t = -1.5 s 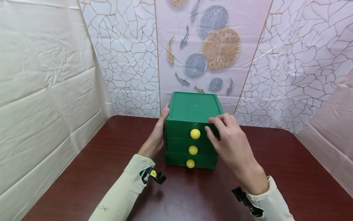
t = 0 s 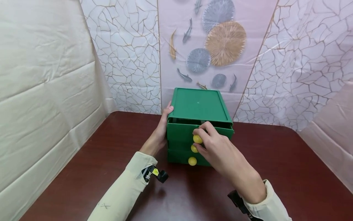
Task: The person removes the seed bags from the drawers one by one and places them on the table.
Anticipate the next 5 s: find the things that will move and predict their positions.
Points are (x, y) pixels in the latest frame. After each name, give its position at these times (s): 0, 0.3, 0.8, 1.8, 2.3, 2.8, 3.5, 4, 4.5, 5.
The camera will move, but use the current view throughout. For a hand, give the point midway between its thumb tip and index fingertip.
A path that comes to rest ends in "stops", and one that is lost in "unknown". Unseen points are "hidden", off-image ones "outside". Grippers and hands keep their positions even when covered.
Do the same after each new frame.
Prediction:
green plastic drawer with yellow knob: (199, 132) (199, 134) (201, 144) (202, 153) (201, 157) stops
right hand: (197, 141) (197, 146) (201, 161) (199, 176) (206, 146) (201, 151) (197, 146) (196, 148) (196, 151) (197, 149)

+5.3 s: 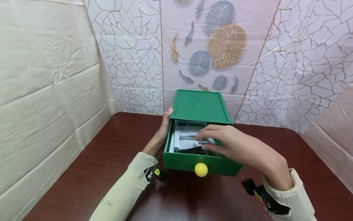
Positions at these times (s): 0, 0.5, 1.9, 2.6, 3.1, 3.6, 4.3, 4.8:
seed bag with colorful flower picture: (192, 136) (198, 132) (214, 141) (220, 130) (242, 116) (265, 101) (261, 102) (258, 106)
right hand: (202, 146) (217, 137) (234, 140) (242, 127) (266, 112) (297, 100) (286, 96) (283, 101)

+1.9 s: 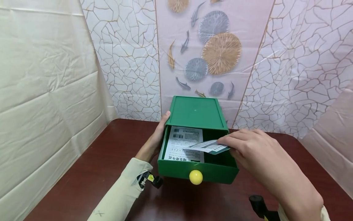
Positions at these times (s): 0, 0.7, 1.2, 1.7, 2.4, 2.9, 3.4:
seed bag with colorful flower picture: (207, 146) (213, 135) (233, 121) (255, 106) (252, 107) (251, 111) (243, 127)
right hand: (227, 145) (235, 132) (257, 118) (286, 105) (277, 101) (276, 106) (262, 118)

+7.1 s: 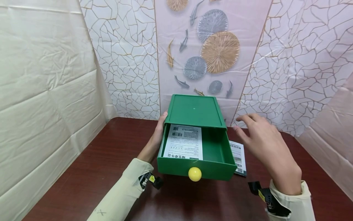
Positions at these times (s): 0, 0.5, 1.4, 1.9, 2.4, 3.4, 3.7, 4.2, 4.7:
white seed bag with printed text: (184, 142) (184, 142) (184, 142) (183, 142) (184, 141) (186, 137) (190, 131) (203, 131) (217, 126)
right hand: (237, 124) (219, 131) (202, 144) (195, 153) (198, 154) (199, 144) (209, 135) (220, 129) (233, 128)

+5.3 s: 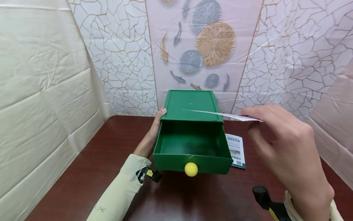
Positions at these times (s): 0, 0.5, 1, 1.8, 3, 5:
white seed bag with printed text: (226, 115) (236, 106) (240, 104) (241, 112) (235, 134) hidden
right hand: (251, 118) (261, 113) (263, 107) (258, 113) (246, 132) unknown

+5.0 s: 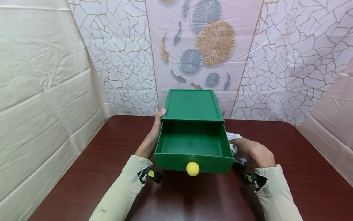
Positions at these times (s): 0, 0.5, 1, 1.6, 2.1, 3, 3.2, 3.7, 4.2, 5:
green plastic drawer with yellow knob: (194, 155) (194, 155) (194, 155) (194, 155) (194, 155) (194, 155) (194, 155) (194, 153) (195, 153) (195, 145)
white seed bag with printed text: hidden (233, 142) (233, 146) (227, 146) stops

